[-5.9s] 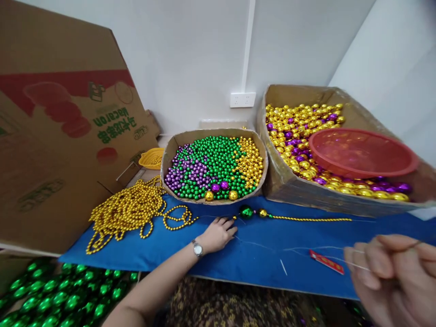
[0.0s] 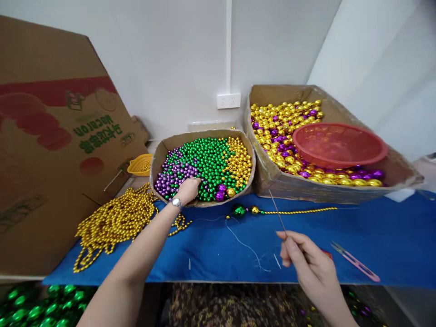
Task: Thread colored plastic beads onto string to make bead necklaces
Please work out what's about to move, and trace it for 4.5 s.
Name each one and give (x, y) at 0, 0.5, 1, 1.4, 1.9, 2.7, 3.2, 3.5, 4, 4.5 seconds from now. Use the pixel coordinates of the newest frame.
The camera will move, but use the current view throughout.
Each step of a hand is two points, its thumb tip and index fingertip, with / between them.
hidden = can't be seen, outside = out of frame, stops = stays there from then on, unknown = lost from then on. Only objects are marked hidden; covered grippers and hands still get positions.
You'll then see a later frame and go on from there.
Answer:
long needle with thread: (278, 213) (273, 217) (268, 216) (268, 217) (240, 234) (239, 241) (237, 243) (237, 244) (235, 244) (225, 233)
large purple bead: (220, 195) (220, 195) (212, 192) (205, 190) (212, 217) (219, 229) (217, 229) (216, 232) (215, 234) (232, 238)
left hand: (196, 186)/(200, 185) (197, 187)/(200, 186) (224, 196)/(224, 193) (208, 192)/(210, 186) (211, 215)/(214, 206) (225, 233)/(221, 220) (220, 231)/(219, 221) (223, 236)/(219, 222) (220, 239)/(220, 223) (217, 234)/(217, 217)
right hand: (287, 242)/(277, 237) (284, 244)/(274, 238) (280, 244)/(271, 237) (281, 246)/(270, 238) (264, 254)/(254, 245) (256, 257)/(247, 249) (253, 258)/(245, 251) stops

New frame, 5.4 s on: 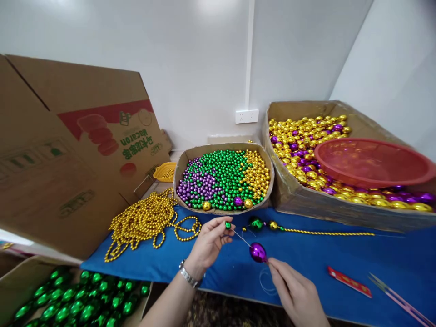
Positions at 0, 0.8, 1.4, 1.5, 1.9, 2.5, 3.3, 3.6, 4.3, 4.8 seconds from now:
long needle with thread: (247, 243) (248, 245) (246, 250) (247, 251) (243, 242) (245, 253) (249, 243) (260, 238) (270, 236) (255, 230)
large purple bead: (258, 252) (259, 255) (250, 254) (252, 255) (256, 252) (251, 258) (260, 255) (272, 254) (282, 252) (269, 246)
small green bead: (228, 225) (228, 230) (240, 242) (240, 242) (247, 244) (240, 249) (251, 246) (264, 243) (275, 242) (260, 235)
large gold bead: (248, 203) (248, 203) (248, 203) (248, 203) (248, 203) (248, 203) (248, 203) (248, 203) (243, 204) (239, 204)
left hand: (226, 223)/(231, 218) (228, 230)/(233, 221) (242, 243)/(240, 239) (242, 243)/(240, 238) (232, 235)/(237, 230) (243, 251)/(244, 241) (232, 229)/(240, 228) (236, 193)/(238, 193) (252, 204)/(250, 203) (234, 196)/(238, 196)
right hand: (275, 271)/(266, 262) (278, 275)/(267, 263) (266, 269)/(256, 260) (266, 268)/(256, 262) (271, 267)/(262, 263) (266, 271)/(257, 267) (272, 269)/(265, 269) (283, 268)/(276, 266) (293, 268)/(286, 265) (282, 262)/(275, 257)

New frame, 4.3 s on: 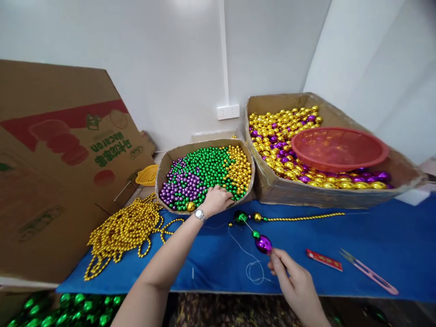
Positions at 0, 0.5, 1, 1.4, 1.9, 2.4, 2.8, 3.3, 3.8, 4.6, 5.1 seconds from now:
long needle with thread: (251, 230) (237, 225) (238, 227) (241, 232) (252, 229) (258, 225) (247, 230) (242, 232) (243, 233) (250, 240) (249, 243)
large purple bead: (263, 243) (250, 240) (249, 238) (250, 242) (262, 240) (269, 238) (261, 243) (256, 244) (258, 245) (260, 247) (260, 249)
small green bead: (256, 234) (242, 230) (240, 229) (242, 234) (254, 231) (261, 229) (251, 233) (246, 235) (247, 237) (253, 242) (252, 244)
large gold bead: (224, 201) (219, 202) (226, 218) (231, 224) (244, 221) (250, 217) (240, 222) (234, 226) (236, 227) (244, 236) (242, 238)
small gold bead: hidden hidden hidden hidden hidden (231, 194) (223, 210) (219, 212) (220, 215) (236, 231) (234, 234)
left hand: (234, 200)/(233, 199) (213, 195)/(218, 194) (225, 216)/(226, 208) (231, 225)/(232, 214) (229, 190)/(234, 189) (229, 188)/(231, 187) (222, 208)/(222, 206) (216, 210)/(217, 207) (218, 212)/(219, 209) (235, 229)/(234, 227) (233, 229)/(232, 231)
right hand: (272, 257)/(267, 255) (261, 254)/(256, 249) (260, 253)/(255, 248) (259, 253)/(254, 252) (272, 244)/(264, 233) (280, 245)/(273, 233) (273, 248)/(266, 236) (267, 249)/(261, 238) (268, 250)/(262, 239) (266, 249)/(260, 236) (268, 252)/(261, 240)

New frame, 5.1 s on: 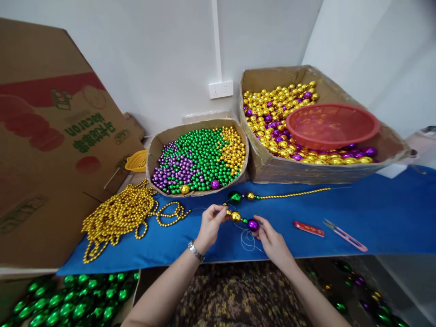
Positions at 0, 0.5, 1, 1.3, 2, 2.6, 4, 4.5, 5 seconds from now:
long needle with thread: (243, 220) (242, 221) (239, 220) (237, 219) (238, 216) (245, 211) (245, 210) (242, 211) (239, 212)
small green bead: (245, 221) (245, 222) (242, 222) (240, 220) (242, 216) (247, 213) (247, 212) (245, 213) (242, 214)
large gold bead: (236, 216) (235, 218) (232, 217) (230, 215) (231, 211) (238, 207) (238, 205) (235, 206) (232, 208)
small gold bead: (228, 213) (228, 214) (225, 213) (223, 210) (223, 207) (224, 198) (205, 178) stops
small purple bead: hidden hidden hidden hidden hidden hidden hidden (204, 184) (209, 197)
left hand: (227, 208)/(226, 210) (225, 209)/(224, 212) (222, 208)/(222, 211) (219, 205)/(219, 208) (220, 203)/(219, 205) (222, 192)/(222, 192) (197, 182)/(202, 181) (203, 182)/(207, 179) (209, 194)/(212, 190)
right hand: (260, 227)/(253, 217) (259, 228)/(252, 218) (258, 227)/(251, 219) (257, 226)/(250, 218) (258, 224)/(254, 223) (262, 222)/(260, 228) (260, 222)/(260, 228) (259, 222)/(258, 231) (258, 223)/(258, 233)

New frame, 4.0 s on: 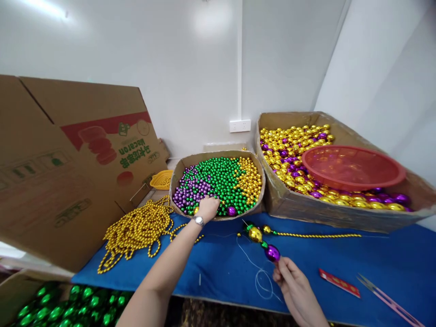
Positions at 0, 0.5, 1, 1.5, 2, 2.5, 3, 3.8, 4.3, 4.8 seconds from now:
long needle with thread: (262, 242) (259, 242) (255, 243) (255, 246) (251, 232) (282, 214) (425, 210) (321, 228) (287, 234) (258, 245)
large purple bead: (272, 253) (270, 253) (268, 253) (268, 255) (265, 253) hidden hidden (231, 229) stops
large gold bead: (255, 234) (252, 235) (249, 236) (248, 239) (264, 248) hidden hidden (220, 235) stops
small purple bead: hidden (223, 207) (229, 221) (232, 223) hidden hidden hidden hidden (223, 242) (223, 242)
left hand: (214, 205)/(219, 205) (222, 205)/(225, 203) (228, 218)/(231, 215) (231, 221)/(232, 218) (251, 223)/(251, 225) (281, 252)/(282, 229) (244, 243)/(245, 244) (212, 245)/(223, 234) unknown
right hand: (279, 259)/(278, 267) (277, 258)/(276, 270) (276, 258)/(276, 271) (276, 260)/(276, 274) (276, 253)/(273, 244) (279, 220)/(266, 220) outside/(431, 218) (395, 235)/(386, 229) (293, 259)/(283, 253) (271, 271)/(261, 268)

